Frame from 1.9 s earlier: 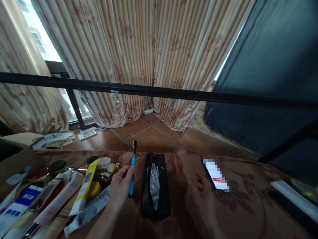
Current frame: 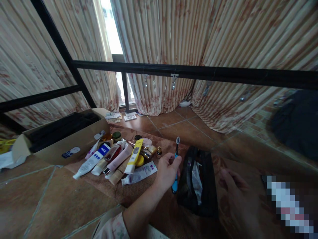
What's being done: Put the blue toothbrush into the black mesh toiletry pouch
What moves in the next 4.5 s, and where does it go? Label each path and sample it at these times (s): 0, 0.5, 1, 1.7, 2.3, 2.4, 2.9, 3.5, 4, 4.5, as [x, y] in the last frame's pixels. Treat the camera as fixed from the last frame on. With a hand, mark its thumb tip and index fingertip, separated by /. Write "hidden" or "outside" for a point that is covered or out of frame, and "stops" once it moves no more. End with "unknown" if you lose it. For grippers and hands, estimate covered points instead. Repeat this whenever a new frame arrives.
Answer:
right hand: [221, 170]/[220, 172] [215, 170]/[213, 170] [216, 170]/[214, 171] stops

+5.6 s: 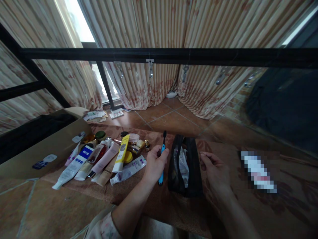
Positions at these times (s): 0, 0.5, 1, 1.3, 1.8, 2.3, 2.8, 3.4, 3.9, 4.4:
blue toothbrush: [162, 157] [162, 158] [162, 158] [163, 158] [164, 157] [163, 157] [162, 156] [173, 151] [183, 160] [184, 163]
left hand: [169, 149]/[167, 154] [168, 149]/[166, 157] [168, 149]/[167, 157] [168, 149]/[167, 157] [168, 150]/[167, 158] [165, 149]/[167, 155] [163, 143]/[163, 143] [172, 142]/[172, 144] [186, 153]/[181, 158] [185, 155]/[185, 149]

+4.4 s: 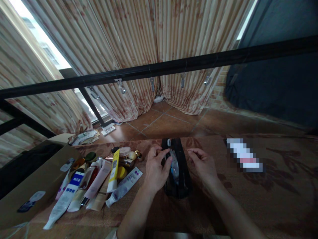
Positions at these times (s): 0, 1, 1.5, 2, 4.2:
black mesh toiletry pouch: [177, 168] [176, 168] [175, 163] [178, 163] [176, 158]
left hand: [171, 158]/[171, 151] [159, 155]/[171, 158] [160, 155]/[170, 155] unknown
right hand: [188, 150]/[187, 152] [184, 160]/[181, 160] [182, 158]/[179, 158] [190, 188]/[189, 186] [172, 187]/[177, 198]

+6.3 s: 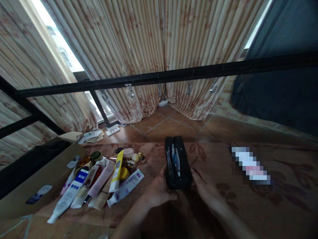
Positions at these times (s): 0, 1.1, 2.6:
black mesh toiletry pouch: [178, 163] [185, 170] [186, 169]
right hand: [191, 168]/[186, 169] [207, 177]/[202, 172] [202, 183]/[197, 167]

